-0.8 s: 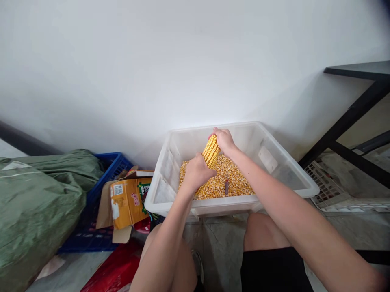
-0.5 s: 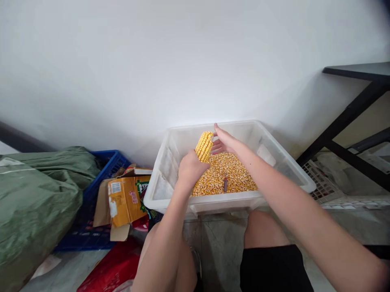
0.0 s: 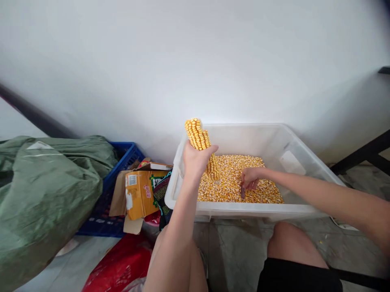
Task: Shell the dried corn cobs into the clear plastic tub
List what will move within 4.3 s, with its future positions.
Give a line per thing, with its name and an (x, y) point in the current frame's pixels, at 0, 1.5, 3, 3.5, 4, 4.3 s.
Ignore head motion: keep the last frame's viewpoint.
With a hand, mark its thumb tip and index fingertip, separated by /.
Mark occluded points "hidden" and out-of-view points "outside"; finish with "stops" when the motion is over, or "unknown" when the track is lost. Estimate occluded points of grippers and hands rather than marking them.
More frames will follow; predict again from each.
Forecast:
dried yellow corn cob: (203, 149) (210, 160) (227, 156) (218, 152) (222, 147) (223, 146)
left hand: (216, 145)/(204, 142) (185, 129)/(205, 130) unknown
right hand: (241, 188)/(242, 188) (234, 150)/(232, 152) (232, 126)/(229, 145) (225, 133)/(222, 151) (226, 133)/(219, 147) (229, 137)/(221, 147)

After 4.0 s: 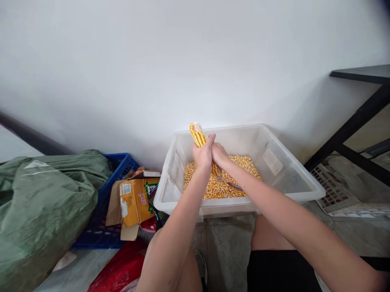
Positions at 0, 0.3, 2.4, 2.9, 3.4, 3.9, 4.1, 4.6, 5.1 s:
dried yellow corn cob: (206, 151) (205, 150) (214, 153) (211, 155) (205, 153) (204, 152) (202, 152) (203, 154) (196, 154)
right hand: (208, 138)/(204, 151) (210, 142)/(205, 151) (215, 132)/(208, 144) (215, 129)/(210, 144) (204, 135)/(202, 154) (204, 137)/(206, 152) (206, 139)/(204, 152) (212, 145)/(209, 155) (201, 143)/(205, 161)

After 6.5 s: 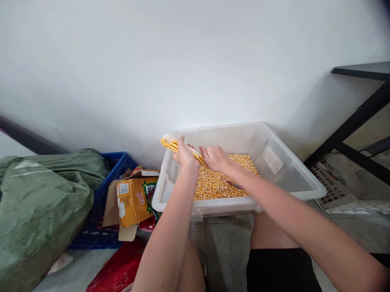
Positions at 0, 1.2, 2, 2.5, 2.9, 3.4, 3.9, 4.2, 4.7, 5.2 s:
left hand: (183, 137)/(182, 145) (173, 139)/(175, 147) (172, 139)/(175, 146) (188, 137)/(186, 144) (190, 139)/(186, 145) (191, 139)/(187, 145) (193, 139)/(191, 144) (187, 138)/(185, 144) (184, 138)/(182, 145) (181, 137)/(180, 145)
right hand: (199, 148)/(204, 161) (204, 158)/(202, 161) (203, 148)/(204, 158) (196, 146)/(202, 163) (200, 150)/(202, 162) (197, 144)/(204, 164) (200, 143)/(201, 159) (210, 144)/(211, 154) (198, 148)/(203, 161) (206, 144)/(206, 158)

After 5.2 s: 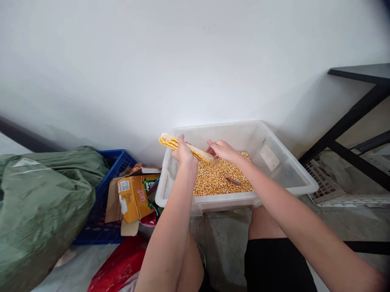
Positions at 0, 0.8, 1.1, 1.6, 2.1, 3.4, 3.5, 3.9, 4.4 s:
dried yellow corn cob: (187, 149) (186, 150) (191, 148) (201, 147) (209, 149) (214, 154) (215, 154) (214, 156) (214, 157)
left hand: (182, 135)/(181, 143) (178, 136)/(179, 144) (177, 131)/(185, 140) (206, 129)/(200, 136) (204, 127)/(211, 133) (213, 130)/(214, 137) stops
right hand: (206, 142)/(207, 155) (207, 143)/(205, 155) (205, 157)/(203, 156) (204, 135)/(205, 153) (209, 128)/(203, 146) (213, 125)/(207, 139) (216, 124)/(207, 139) (214, 128)/(208, 141) (216, 134)/(211, 142)

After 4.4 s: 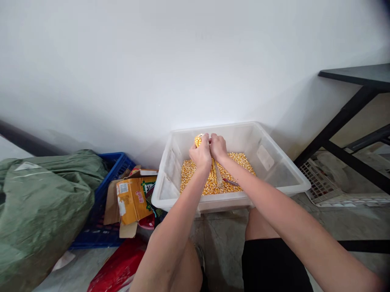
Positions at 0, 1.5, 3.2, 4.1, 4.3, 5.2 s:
dried yellow corn cob: (210, 159) (203, 154) (199, 148) (199, 149) (199, 149) (188, 149)
right hand: (211, 136)/(206, 144) (203, 140)/(200, 153) (203, 137)/(203, 155) (204, 141)/(206, 153) (205, 143)/(205, 153) (195, 145)/(200, 160)

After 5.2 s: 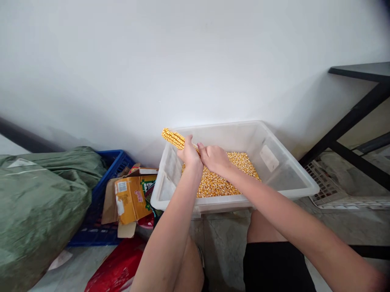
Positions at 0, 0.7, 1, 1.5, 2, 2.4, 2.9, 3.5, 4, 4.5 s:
dried yellow corn cob: (190, 148) (193, 145) (195, 147) (196, 145) (200, 149) (209, 151) (211, 156) (210, 159) stops
left hand: (191, 136)/(188, 143) (198, 139)/(193, 142) (197, 139)/(193, 143) (194, 131)/(196, 137) (185, 125)/(193, 134) (209, 130)/(211, 136) (210, 129)/(207, 140) (208, 137)/(204, 143) unknown
right hand: (197, 144)/(202, 160) (203, 144)/(208, 159) (207, 145)/(209, 156) (202, 135)/(205, 155) (205, 133)/(208, 153) (208, 128)/(202, 145) (207, 130)/(203, 148) (210, 138)/(206, 149) (208, 137)/(206, 149) (204, 133)/(202, 148)

